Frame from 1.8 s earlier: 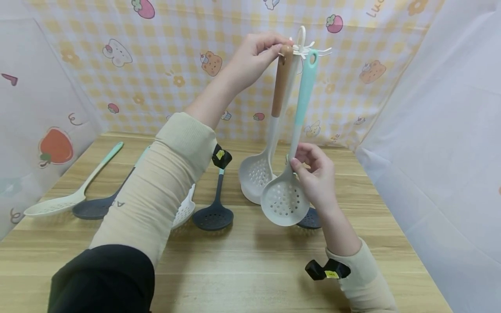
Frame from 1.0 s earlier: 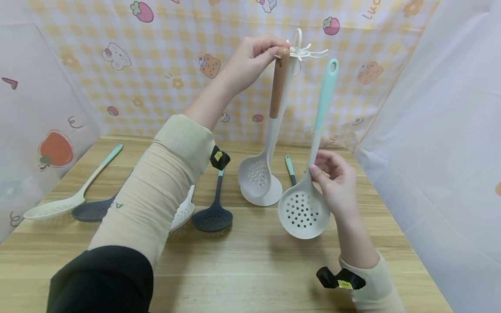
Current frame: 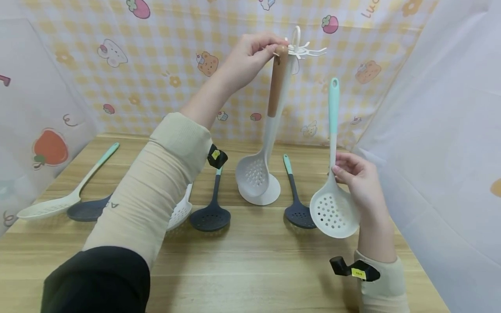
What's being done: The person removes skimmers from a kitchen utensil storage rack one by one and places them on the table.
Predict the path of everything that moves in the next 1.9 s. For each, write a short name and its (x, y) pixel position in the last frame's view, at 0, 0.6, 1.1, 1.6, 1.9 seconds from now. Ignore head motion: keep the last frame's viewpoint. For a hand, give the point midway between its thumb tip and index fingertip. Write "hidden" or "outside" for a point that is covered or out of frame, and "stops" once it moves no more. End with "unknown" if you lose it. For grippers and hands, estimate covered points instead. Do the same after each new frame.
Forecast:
white skimmer with mint handle: (333, 176) (342, 179) (344, 185) (340, 189) (335, 192)
right hand: (329, 163) (339, 169) (341, 173) (338, 180) (334, 182)

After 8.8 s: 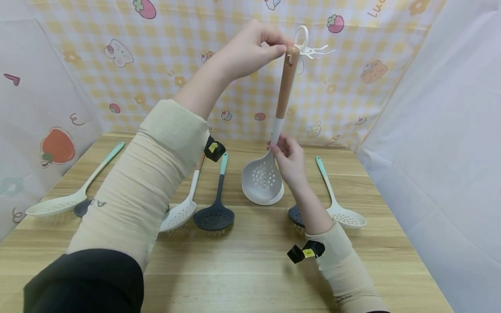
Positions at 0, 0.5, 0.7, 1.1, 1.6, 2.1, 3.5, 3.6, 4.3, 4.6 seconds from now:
white skimmer with wooden handle: hidden (282, 137) (284, 137) (287, 138) (290, 139) (292, 140) (297, 142) (298, 142) (314, 144) (325, 144)

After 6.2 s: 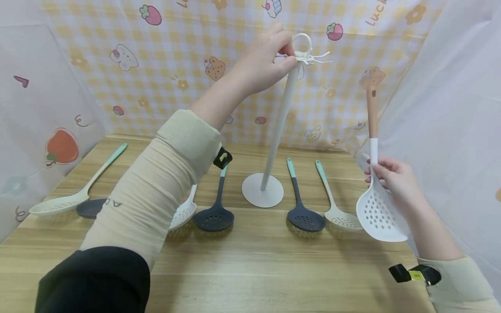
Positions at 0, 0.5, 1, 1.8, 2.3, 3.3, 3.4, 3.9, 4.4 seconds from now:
white skimmer with wooden handle: (374, 167) (384, 176) (384, 183) (375, 191) (371, 194) (365, 197) stops
right hand: (369, 164) (380, 171) (379, 178) (370, 188) (367, 193) (362, 197) (362, 197) stops

